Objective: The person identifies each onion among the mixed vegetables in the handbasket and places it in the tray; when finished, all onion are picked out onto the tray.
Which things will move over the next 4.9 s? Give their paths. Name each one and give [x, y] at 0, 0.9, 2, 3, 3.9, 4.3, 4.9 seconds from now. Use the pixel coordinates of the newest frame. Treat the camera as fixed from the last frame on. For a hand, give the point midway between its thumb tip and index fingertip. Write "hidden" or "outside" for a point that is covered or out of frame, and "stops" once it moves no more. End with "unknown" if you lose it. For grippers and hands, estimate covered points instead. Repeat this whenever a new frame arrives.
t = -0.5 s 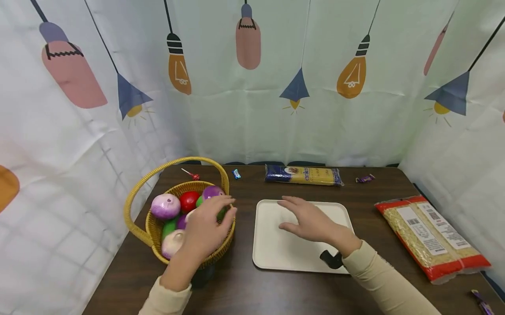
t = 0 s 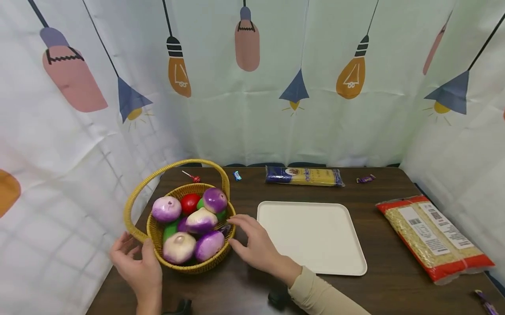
small white and purple onion: [201, 220] [199, 222] [280, 213] [268, 210] stops
deep purple onion: [209, 246] [209, 246] [209, 246] [209, 246] [220, 233] [275, 206] [300, 211]
left hand: [126, 237] [139, 229] stops
right hand: [220, 233] [188, 219] [270, 210] [238, 217] [208, 233] [265, 208] [293, 214]

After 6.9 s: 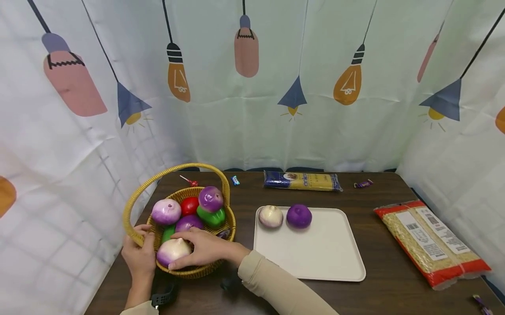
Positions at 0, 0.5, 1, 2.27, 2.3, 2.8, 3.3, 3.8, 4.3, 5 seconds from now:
large white and purple onion: [174, 253] [204, 242] [277, 216] [331, 218] stops
purple and white onion: [211, 199] [211, 199] [211, 199] [211, 199] [211, 199] [211, 199] [210, 199] [204, 210] [223, 221] [269, 239]
right hand: [161, 255] [188, 245] [267, 218] [327, 214] [327, 212] [254, 216] [199, 204] [191, 211] [211, 221] [261, 242]

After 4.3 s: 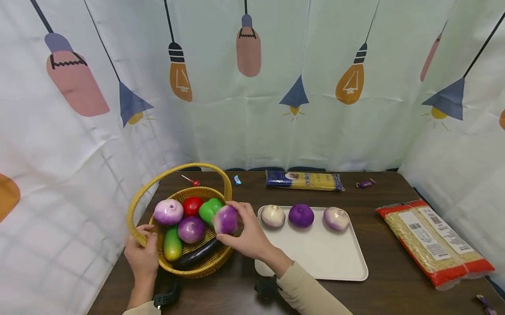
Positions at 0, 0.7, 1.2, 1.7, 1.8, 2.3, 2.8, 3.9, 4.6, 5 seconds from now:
purple and white onion: [226, 220] [272, 239] [271, 245] [272, 248] stops
purple and cream onion: [191, 230] [191, 230] [191, 230] [191, 230] [191, 230] [190, 228] [189, 236] [189, 236] [284, 224] [308, 234]
right hand: [213, 220] [263, 242] [264, 246] [230, 233] [209, 236] [177, 226] [174, 239] [173, 239] [274, 226] [302, 235]

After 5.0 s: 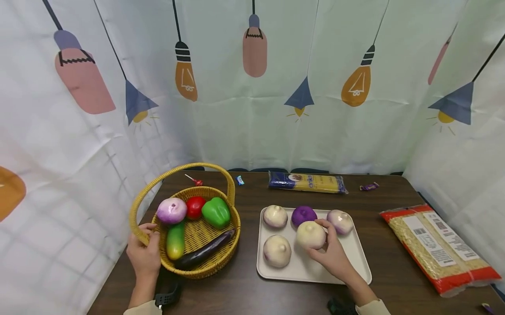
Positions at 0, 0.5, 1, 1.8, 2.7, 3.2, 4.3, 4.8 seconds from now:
purple and cream onion: [311, 236] [310, 244] stops
lilac and purple onion: [172, 211] [172, 211] [172, 211] [172, 211] [172, 210] [170, 217] [254, 219] [337, 233]
right hand: [305, 237] [306, 246] [308, 242] [216, 223] [169, 205] [158, 214] [243, 220] [325, 233]

